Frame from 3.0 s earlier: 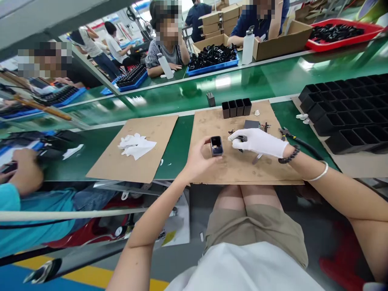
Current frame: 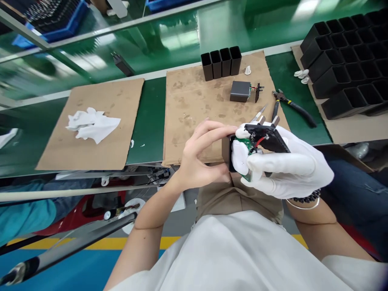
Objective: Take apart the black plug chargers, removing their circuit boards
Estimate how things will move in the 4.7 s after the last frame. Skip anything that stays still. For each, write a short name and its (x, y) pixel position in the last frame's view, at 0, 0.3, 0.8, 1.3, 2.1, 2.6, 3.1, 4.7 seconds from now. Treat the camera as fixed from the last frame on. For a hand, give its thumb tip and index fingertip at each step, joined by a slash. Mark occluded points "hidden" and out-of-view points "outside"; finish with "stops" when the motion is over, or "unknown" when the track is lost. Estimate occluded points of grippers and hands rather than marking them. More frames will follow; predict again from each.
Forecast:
black charger shell: (229, 153) (224, 151) (220, 149) (223, 144) (218, 131) (216, 130) (212, 135) (211, 106)
circuit board with plug cap: (253, 149) (242, 145) (236, 143) (226, 135) (230, 124) (223, 127) (214, 133) hidden
left hand: (238, 167)/(237, 133) (233, 162)/(232, 133) (226, 158)/(230, 134) (229, 162)/(225, 130) (225, 142)/(222, 125) (222, 141)/(217, 125) (194, 139)/(192, 131) (198, 133)/(204, 131)
right hand: (236, 168)/(246, 176) (232, 161)/(230, 165) (230, 160)/(230, 162) (237, 140)/(232, 115) (231, 130)/(228, 121) (222, 137)/(219, 131) (220, 146)/(210, 136) (231, 115)/(220, 113)

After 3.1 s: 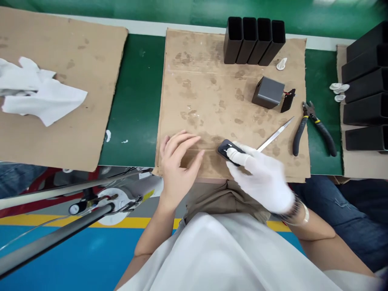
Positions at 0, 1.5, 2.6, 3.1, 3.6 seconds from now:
black charger shell: (229, 152) (259, 138) outside outside outside
left hand: (202, 151)/(202, 140) (212, 146)/(219, 143) (210, 149)/(219, 147) (215, 129)/(220, 129) (244, 59)/(236, 13)
right hand: (235, 166)/(225, 152) (264, 136)/(249, 130) outside outside outside

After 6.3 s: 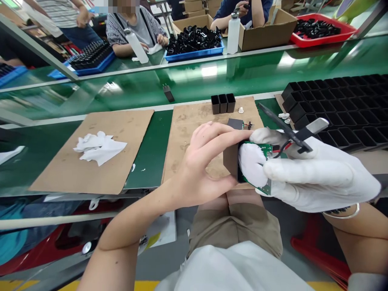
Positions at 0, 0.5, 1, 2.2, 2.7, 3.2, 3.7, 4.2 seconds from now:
black charger shell: (233, 160) (227, 159) (225, 163) (227, 178) (224, 156) (217, 156) (216, 153) (215, 163)
circuit board with plug cap: hidden (249, 151) (247, 155) (230, 159) (227, 148) (217, 151) (216, 149) (214, 160)
left hand: (249, 174)/(259, 138) (242, 178)/(244, 139) (240, 182)/(239, 145) (226, 193)/(238, 166) (227, 160)/(223, 144) (214, 162)/(216, 148) (202, 162)/(202, 150) (210, 161)/(217, 151)

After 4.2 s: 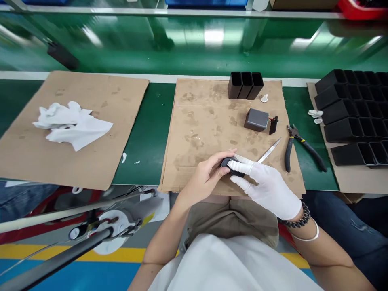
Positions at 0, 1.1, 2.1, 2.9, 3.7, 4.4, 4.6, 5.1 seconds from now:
black charger shell: (232, 167) (233, 162) (232, 161) (235, 162) (233, 160) (247, 144) (250, 142) (230, 157)
circuit board with plug cap: (231, 162) (233, 158) (233, 157) (236, 158) (233, 157) (234, 155) stops
left hand: (229, 166)/(237, 154) (223, 163)/(229, 149) (223, 156)/(228, 153) (227, 154)/(236, 152) (219, 148)/(223, 147) (220, 150)/(223, 147) (221, 150)/(224, 147) (229, 170)/(234, 142)
right hand: (234, 174)/(226, 164) (235, 169)/(231, 154) (235, 166)/(229, 159) (235, 168)/(229, 157) (234, 165)/(231, 159) (257, 141)/(244, 142) (260, 142)/(247, 142) (230, 167)/(234, 149)

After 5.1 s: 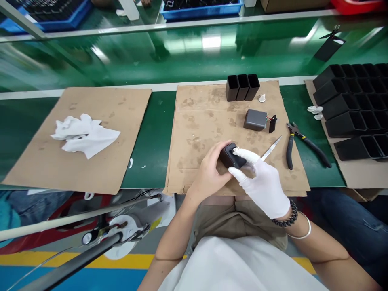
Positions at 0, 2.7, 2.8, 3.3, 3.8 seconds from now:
black charger shell: (231, 157) (234, 168) (235, 169) (230, 165) (230, 170)
circuit board with plug cap: (234, 153) (236, 164) (237, 165) (235, 157) (235, 162)
black and yellow pliers: (299, 141) hidden (280, 174) (254, 183) (254, 184)
left hand: (231, 170)/(233, 142) (244, 191)/(225, 156) (246, 192)/(226, 157) (241, 176)/(230, 157) (234, 174)/(242, 156)

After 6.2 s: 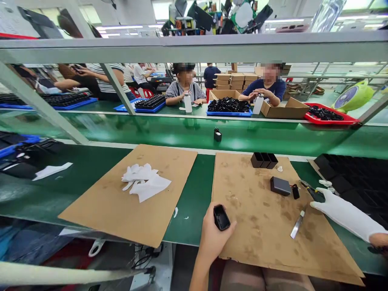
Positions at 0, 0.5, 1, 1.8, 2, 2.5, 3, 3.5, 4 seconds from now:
black charger shell: (221, 217) (215, 218) (234, 208) (237, 174) stops
dark grey charger with loose plug cap: (280, 186) (280, 186) (282, 187) (282, 189) (278, 190) (278, 191) (273, 189) (276, 190) (272, 189)
left hand: (232, 221)/(225, 210) (231, 219)/(219, 208) (253, 218)/(241, 199) (290, 203)/(275, 182) (284, 201)/(271, 182) (281, 202)/(272, 185) (279, 199)/(271, 183) (275, 198)/(272, 186) (272, 200)/(270, 185)

